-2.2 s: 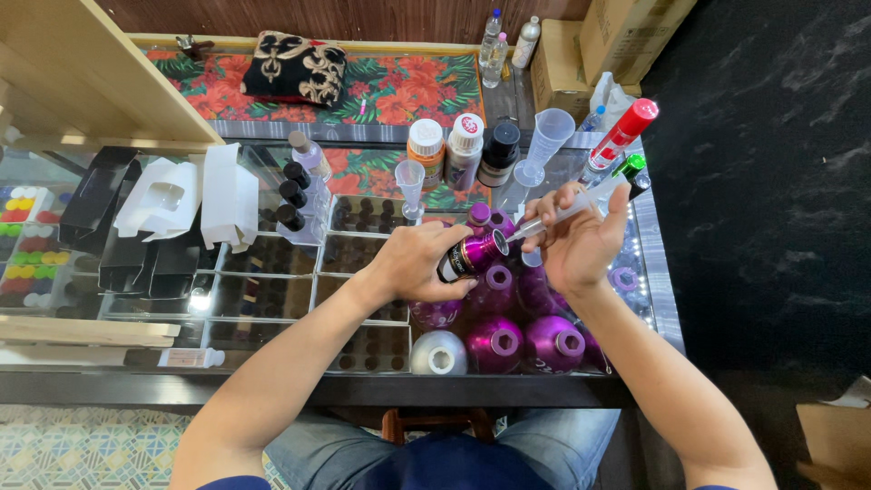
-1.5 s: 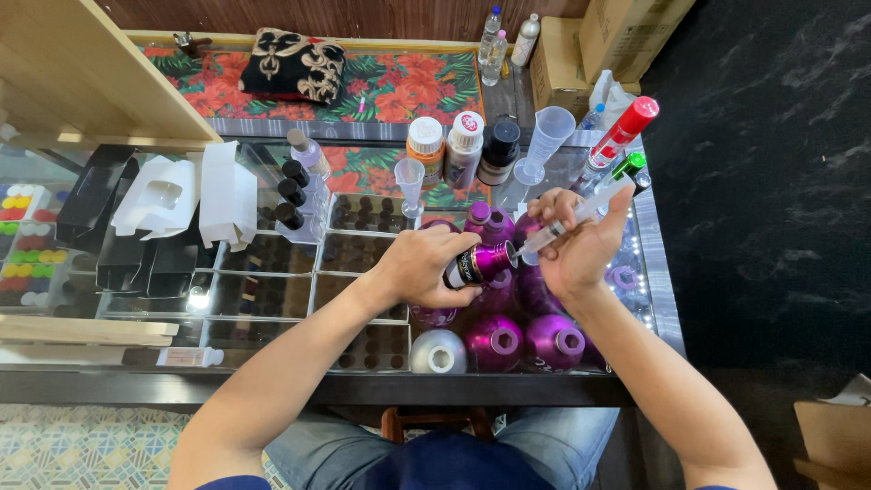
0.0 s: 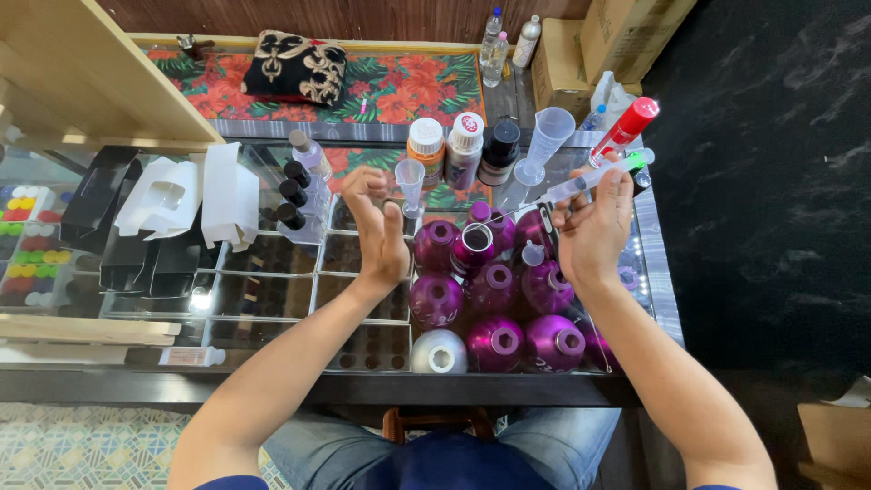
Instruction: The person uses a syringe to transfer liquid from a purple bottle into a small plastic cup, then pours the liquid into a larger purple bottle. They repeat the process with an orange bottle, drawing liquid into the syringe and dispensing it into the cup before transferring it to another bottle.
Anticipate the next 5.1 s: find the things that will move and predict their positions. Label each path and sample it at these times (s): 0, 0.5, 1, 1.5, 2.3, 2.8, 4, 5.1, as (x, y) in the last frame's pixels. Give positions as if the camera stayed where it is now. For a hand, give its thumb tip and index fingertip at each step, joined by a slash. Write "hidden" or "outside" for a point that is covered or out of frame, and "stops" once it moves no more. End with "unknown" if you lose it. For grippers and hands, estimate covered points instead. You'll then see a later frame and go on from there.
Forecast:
clear plastic syringe: (585, 182) (572, 178) (570, 178) (567, 178) (567, 177) (566, 178) (562, 178) (557, 179)
small clear measuring cup: (410, 185) (408, 196) (423, 203) stops
left hand: (390, 208)/(386, 186) (385, 190)/(425, 187) (405, 196)/(435, 218) (410, 196)/(436, 210) (408, 194)/(436, 211) (405, 194)/(435, 212) stops
right hand: (621, 173)/(610, 157) (595, 173)/(620, 153) (583, 174)/(634, 153) (582, 175)/(627, 153) (590, 176)/(627, 152) (592, 178)/(624, 153) (594, 178)/(617, 155) (585, 178)/(597, 160)

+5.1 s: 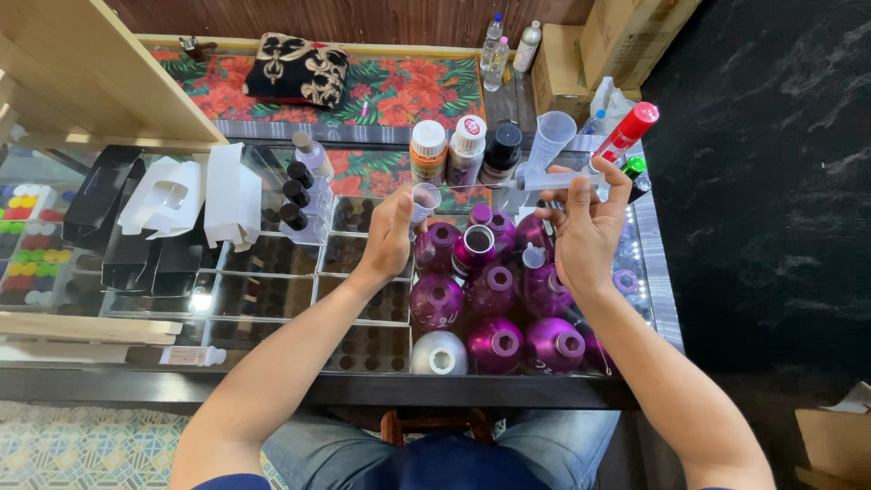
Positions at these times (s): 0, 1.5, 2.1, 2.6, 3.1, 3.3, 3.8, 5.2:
clear plastic syringe: (558, 181) (518, 222) (511, 235) (511, 235) hidden hidden hidden hidden
small clear measuring cup: (423, 203) (409, 194) stops
purple bottle cap: (480, 215) (480, 215) (480, 215) (480, 215) (491, 228) (512, 215) (475, 245) (474, 247)
left hand: (403, 192)/(433, 215) (422, 224)/(399, 220) (448, 226)/(425, 244) (466, 284)/(460, 237) (469, 290)/(468, 239) (471, 293)/(463, 243) stops
right hand: (586, 181)/(598, 163) (504, 222)/(506, 197) (534, 197)/(522, 186) (525, 203)/(537, 201) (485, 242)/(489, 223) (504, 220)/(503, 185) (472, 259)/(474, 246) (471, 262)/(481, 224)

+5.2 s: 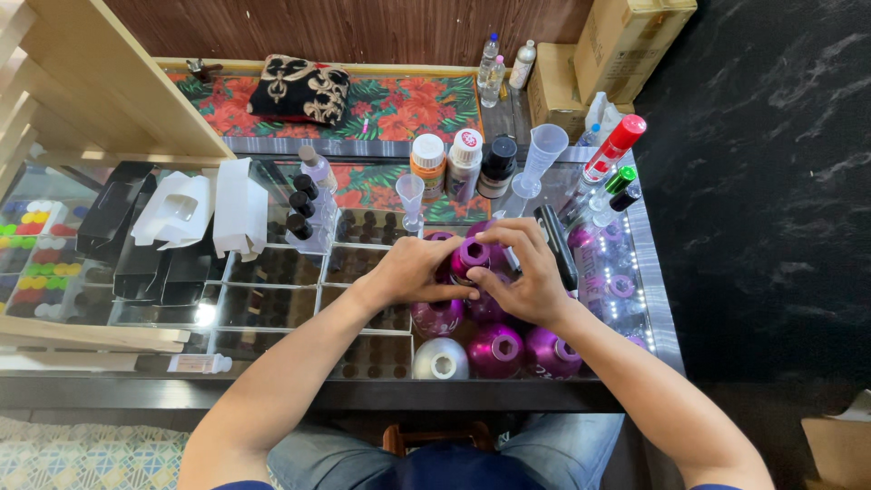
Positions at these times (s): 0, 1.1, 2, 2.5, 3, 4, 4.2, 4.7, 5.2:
small purple bottle with black label: (467, 264) (466, 266) (461, 233) (389, 177) (392, 171) stops
small clear measuring cup: (410, 200) (410, 200) (403, 211) (387, 215) (404, 208) (436, 219) (450, 243) (461, 243) (482, 240)
large clear measuring cup: (542, 158) (542, 158) (542, 158) (542, 158) (542, 158) (532, 191) (477, 207) (462, 212) (459, 219)
purple bottle cap: (474, 252) (476, 253) (466, 216) (388, 162) (389, 148) stops
left hand: (477, 298)/(466, 254) (476, 299)/(460, 258) (421, 232)/(397, 225) (401, 242)/(386, 229) (412, 235)/(401, 223) (445, 245)/(425, 232) (458, 266)/(436, 247) (461, 264)/(444, 257) (457, 240)/(443, 208)
right hand: (470, 268)/(479, 231) (469, 267)/(471, 251) (468, 256)/(467, 217) (406, 195)/(392, 159) (431, 213)/(433, 179) (518, 202)/(541, 197) (467, 222)/(484, 203) (475, 263)/(502, 212) (473, 255)/(503, 229)

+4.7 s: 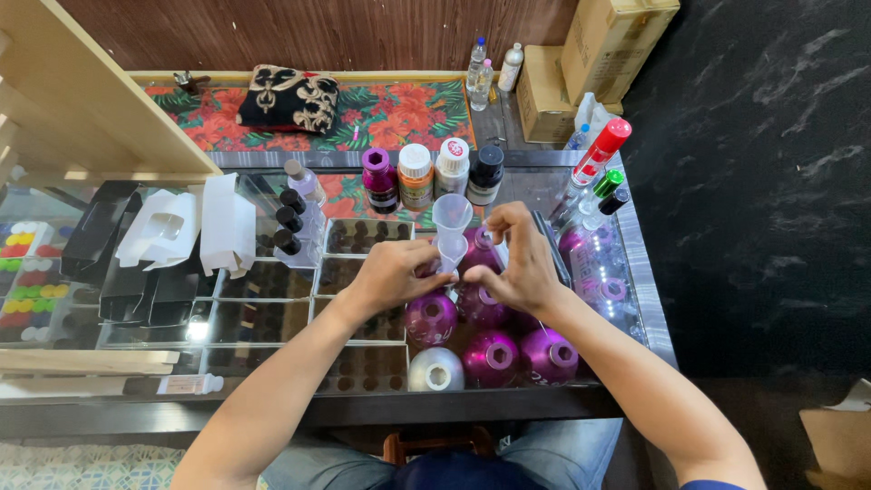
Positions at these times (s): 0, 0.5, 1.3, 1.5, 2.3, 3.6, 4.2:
small clear measuring cup: (450, 255) (470, 251) (476, 237) (482, 234) (473, 229) (484, 213) (488, 212)
large clear measuring cup: (450, 223) (448, 230) (433, 237) (429, 236) (438, 240) stops
left hand: (453, 274)/(435, 267) (447, 251)/(432, 218) (445, 257)/(440, 213) (435, 254)/(435, 211) (446, 258)/(444, 207) (440, 258)/(442, 213) (442, 257)/(446, 216)
right hand: (466, 274)/(491, 221) (464, 264)/(493, 237) (463, 256)/(473, 202) (464, 247)/(489, 221) (470, 245)/(493, 202) (487, 221)/(487, 194) (489, 220)/(484, 194)

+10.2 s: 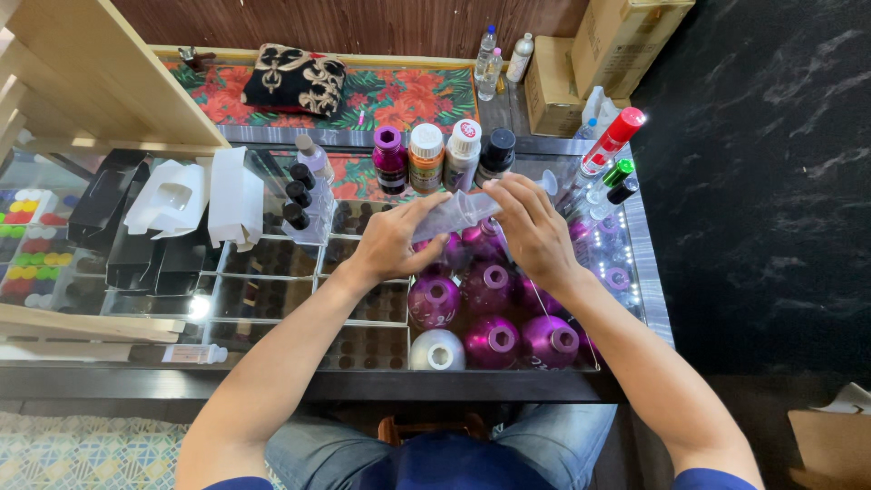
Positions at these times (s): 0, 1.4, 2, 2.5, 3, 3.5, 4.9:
small clear measuring cup: (486, 203) (481, 215) (482, 215) (480, 215) (434, 223) (423, 224) (447, 194)
large clear measuring cup: (442, 218) (409, 196) (376, 182) stops
orange bottle with white cap: (426, 158) (426, 158) (426, 158) (426, 158) (426, 158) (423, 157) (469, 239)
left hand: (445, 238)/(450, 197) (419, 231)/(398, 231) (394, 211)/(371, 227) (396, 215)/(373, 230) (442, 249)/(419, 238) (429, 250)/(409, 241) (471, 269)/(460, 221)
right hand: (495, 207)/(485, 184) (477, 225)/(487, 183) (477, 226)/(487, 182) (474, 224)/(482, 181) (450, 249)/(442, 188) (427, 180)/(412, 141) (461, 246)/(477, 202)

